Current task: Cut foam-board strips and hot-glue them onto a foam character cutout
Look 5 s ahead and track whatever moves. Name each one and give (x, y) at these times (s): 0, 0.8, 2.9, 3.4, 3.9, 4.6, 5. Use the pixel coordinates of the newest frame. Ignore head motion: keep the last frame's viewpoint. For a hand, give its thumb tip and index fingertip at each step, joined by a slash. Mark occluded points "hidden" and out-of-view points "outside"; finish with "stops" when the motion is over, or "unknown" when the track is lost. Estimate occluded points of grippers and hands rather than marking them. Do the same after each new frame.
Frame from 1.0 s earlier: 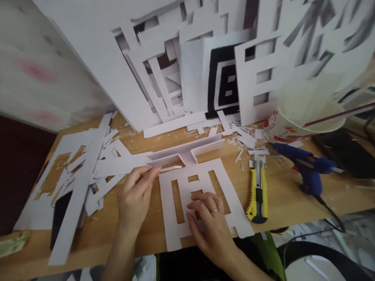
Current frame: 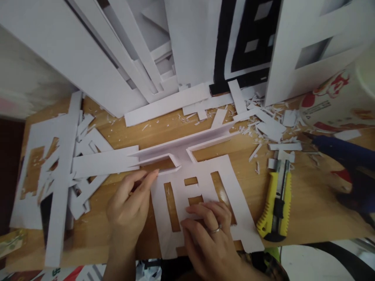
wide rectangular foam piece: (166, 171) (165, 171) (158, 168) (159, 170) (158, 170) stops
left hand: (148, 181)/(157, 173) (152, 180)/(159, 168) (143, 176)/(150, 174) (140, 174)/(153, 176) (148, 178)/(142, 170) (134, 181)/(145, 174) (135, 179)/(146, 175)

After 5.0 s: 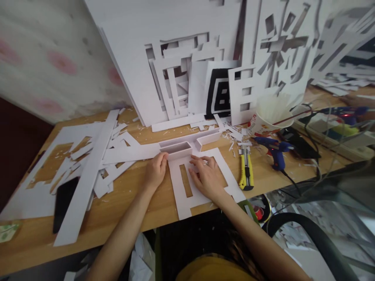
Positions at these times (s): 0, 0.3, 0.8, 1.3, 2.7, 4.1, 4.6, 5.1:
left hand: (165, 156)/(169, 157) (166, 156)/(168, 155) (165, 157)/(168, 157) (162, 156)/(164, 152) unknown

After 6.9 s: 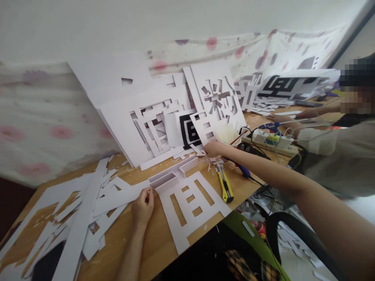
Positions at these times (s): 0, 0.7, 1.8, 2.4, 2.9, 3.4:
small foam offcut: hidden (189, 197) (190, 151) hidden hidden hidden
short narrow foam strip: hidden hidden hidden hidden (213, 158) (198, 203)
left hand: (151, 191)/(152, 190) (188, 200)/(190, 195) (184, 160)/(184, 157) (214, 163)/(216, 165) (213, 164)/(212, 164) (202, 204)/(202, 207)
right hand: (203, 158)/(204, 154) (192, 198)/(193, 198) (210, 201)/(207, 199) (228, 207)/(220, 193) (230, 195)/(227, 187) (200, 197)/(197, 198)

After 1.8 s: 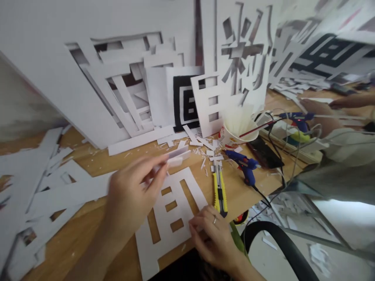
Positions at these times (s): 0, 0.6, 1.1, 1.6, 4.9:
short narrow foam strip: hidden hidden (213, 162) (176, 246) hidden
left hand: (164, 170)/(164, 162) (210, 160)/(212, 163) (211, 173)/(209, 170) (181, 253)/(182, 247) (112, 179)/(120, 182)
right hand: (196, 225)/(191, 228) (217, 230)/(212, 212) (226, 223)/(224, 213) (181, 239)/(175, 236) unknown

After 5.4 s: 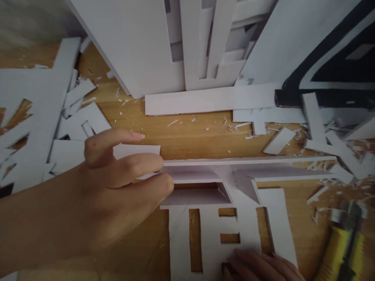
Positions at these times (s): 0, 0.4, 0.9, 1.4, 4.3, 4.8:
white foam character cutout: (229, 226) (229, 226) (229, 226) (229, 226) (248, 266) outside
short narrow foam strip: hidden (138, 206) outside hidden hidden hidden
left hand: (141, 193)/(147, 196) (126, 192)/(125, 192) unknown

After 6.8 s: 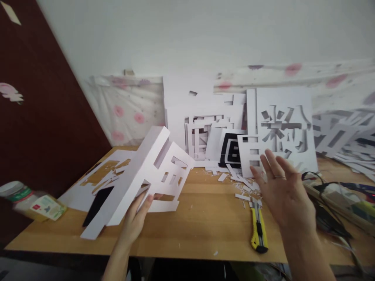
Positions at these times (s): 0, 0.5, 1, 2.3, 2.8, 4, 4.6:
white foam character cutout: (161, 173) (162, 173) (152, 171) (166, 184) (169, 187) (144, 174) (181, 195)
left hand: (154, 194)/(160, 193) (152, 202)/(152, 191) (141, 202)/(142, 188) (156, 216)/(159, 199) (158, 220)/(160, 202) (135, 186)/(135, 177) (169, 191)/(168, 193)
right hand: (292, 170)/(279, 158) (215, 158)/(208, 147) (194, 179)/(179, 178) (210, 172)/(204, 175) (217, 171)/(223, 153) (343, 183)/(336, 174) (301, 183)/(297, 180)

